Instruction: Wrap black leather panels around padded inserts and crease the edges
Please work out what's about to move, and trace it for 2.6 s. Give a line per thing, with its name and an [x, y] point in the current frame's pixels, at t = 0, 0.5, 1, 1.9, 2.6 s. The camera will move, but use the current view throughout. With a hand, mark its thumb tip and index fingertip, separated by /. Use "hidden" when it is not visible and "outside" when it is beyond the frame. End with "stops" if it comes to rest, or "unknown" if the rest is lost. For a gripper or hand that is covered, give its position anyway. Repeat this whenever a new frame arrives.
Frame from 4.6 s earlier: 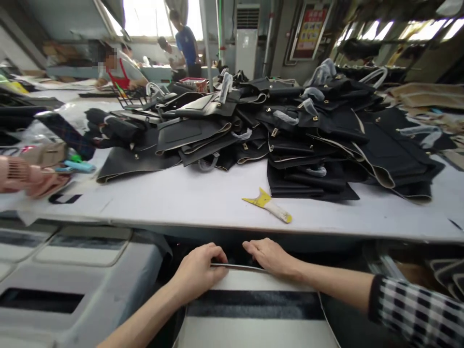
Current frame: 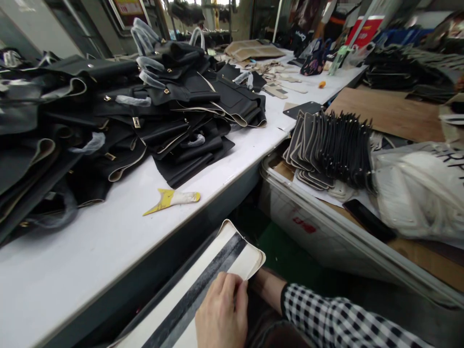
left hand: [240, 283]/[241, 292] [240, 281]/[241, 292] [238, 281]/[241, 289] [224, 328]/[229, 326] outside

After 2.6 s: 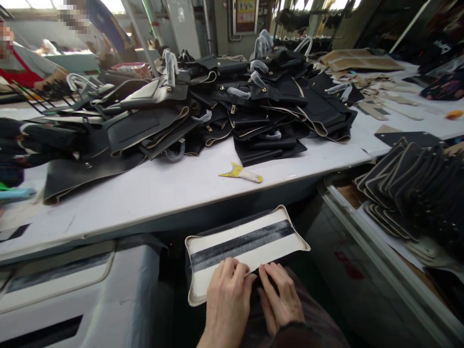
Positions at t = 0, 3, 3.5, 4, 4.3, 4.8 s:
black leather bag with cream, black-striped base insert: [244, 244] [256, 232] [265, 240] [263, 241] [262, 240] [262, 237]
yellow notched scraper with taped handle: [241, 173] [292, 189] [301, 211] [311, 234] [342, 271] [324, 268]
left hand: [247, 276]/[249, 280] [278, 225]/[282, 225] [339, 228]/[311, 242] [321, 245]/[315, 240] [301, 244]/[313, 241] [306, 243]/[312, 239]
right hand: [265, 288]/[261, 270] [289, 199]/[286, 199] unknown

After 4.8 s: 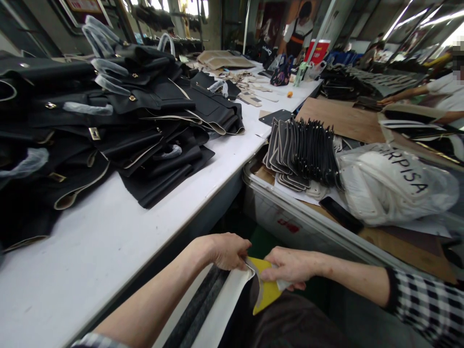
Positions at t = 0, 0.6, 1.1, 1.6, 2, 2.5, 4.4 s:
black leather bag with cream, black-striped base insert: [199, 309] [203, 302] [206, 298] [206, 295] [204, 297] [195, 310] [195, 323]
yellow notched scraper with taped handle: [273, 282] [268, 289] [262, 293] [258, 296] [246, 298] [236, 303] hidden
left hand: [247, 273]/[252, 254] [244, 269]/[248, 262] [242, 267]/[252, 264] [240, 268]/[251, 266] [235, 270]/[250, 263] [241, 274]/[244, 264] [211, 249]/[206, 230]
right hand: [262, 277]/[276, 285] [257, 279]/[272, 294] [251, 276]/[266, 301] [247, 276]/[261, 305] [239, 278]/[251, 310] [236, 278]/[235, 310] unknown

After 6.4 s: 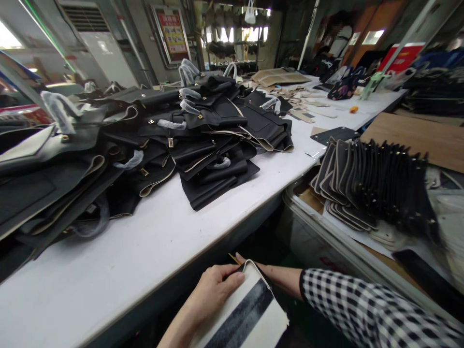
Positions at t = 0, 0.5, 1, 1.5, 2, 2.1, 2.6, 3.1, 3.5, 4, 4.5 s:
black leather bag with cream, black-striped base insert: [236, 324] [239, 316] [233, 326] [239, 320] [241, 318] [240, 319] [242, 322] [243, 324] [240, 331] [231, 340] outside
yellow notched scraper with taped handle: [235, 259] [243, 257] [252, 256] [261, 254] [261, 254] [261, 254] [263, 257] [264, 260] [266, 263] [266, 276] [270, 288]
left hand: [243, 275]/[246, 284] [243, 268]/[250, 272] [246, 271]/[250, 267] [247, 270]/[238, 254] [244, 271]/[245, 271] [244, 270]/[244, 276] [245, 269]/[236, 287] [241, 271]/[241, 282] [242, 270]/[241, 280] [244, 270]/[243, 284] [245, 265]/[247, 269]

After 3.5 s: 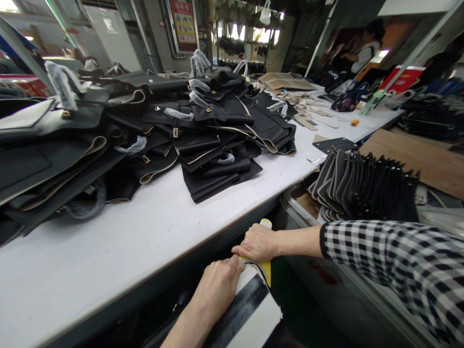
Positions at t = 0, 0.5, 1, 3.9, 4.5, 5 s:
black leather bag with cream, black-striped base insert: [236, 321] [227, 329] outside outside outside outside
yellow notched scraper with taped handle: [263, 259] [263, 271] [265, 283] outside outside outside
left hand: [241, 264]/[238, 274] [243, 264]/[240, 277] [245, 259]/[245, 264] outside outside outside
right hand: [233, 250]/[249, 251] [237, 253]/[245, 256] [250, 261]/[252, 261] outside outside outside

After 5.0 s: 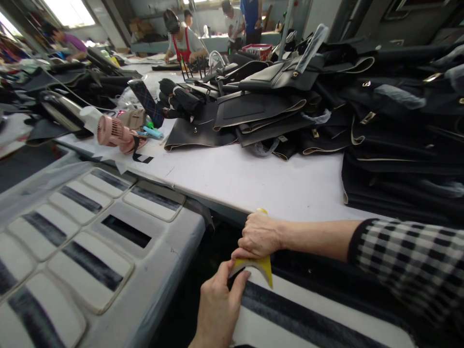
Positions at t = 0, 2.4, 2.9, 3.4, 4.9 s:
black leather bag with cream, black-striped base insert: [297, 319] [325, 336] outside outside outside
yellow notched scraper with taped handle: [260, 259] outside outside outside outside
left hand: [245, 272]/[241, 270] [235, 272]/[245, 261] [258, 282]/[267, 271] [260, 282]/[268, 269] [259, 279]/[265, 276]
right hand: [234, 255]/[251, 248] outside [215, 337]/[200, 332] [222, 346]/outside [223, 347]/outside

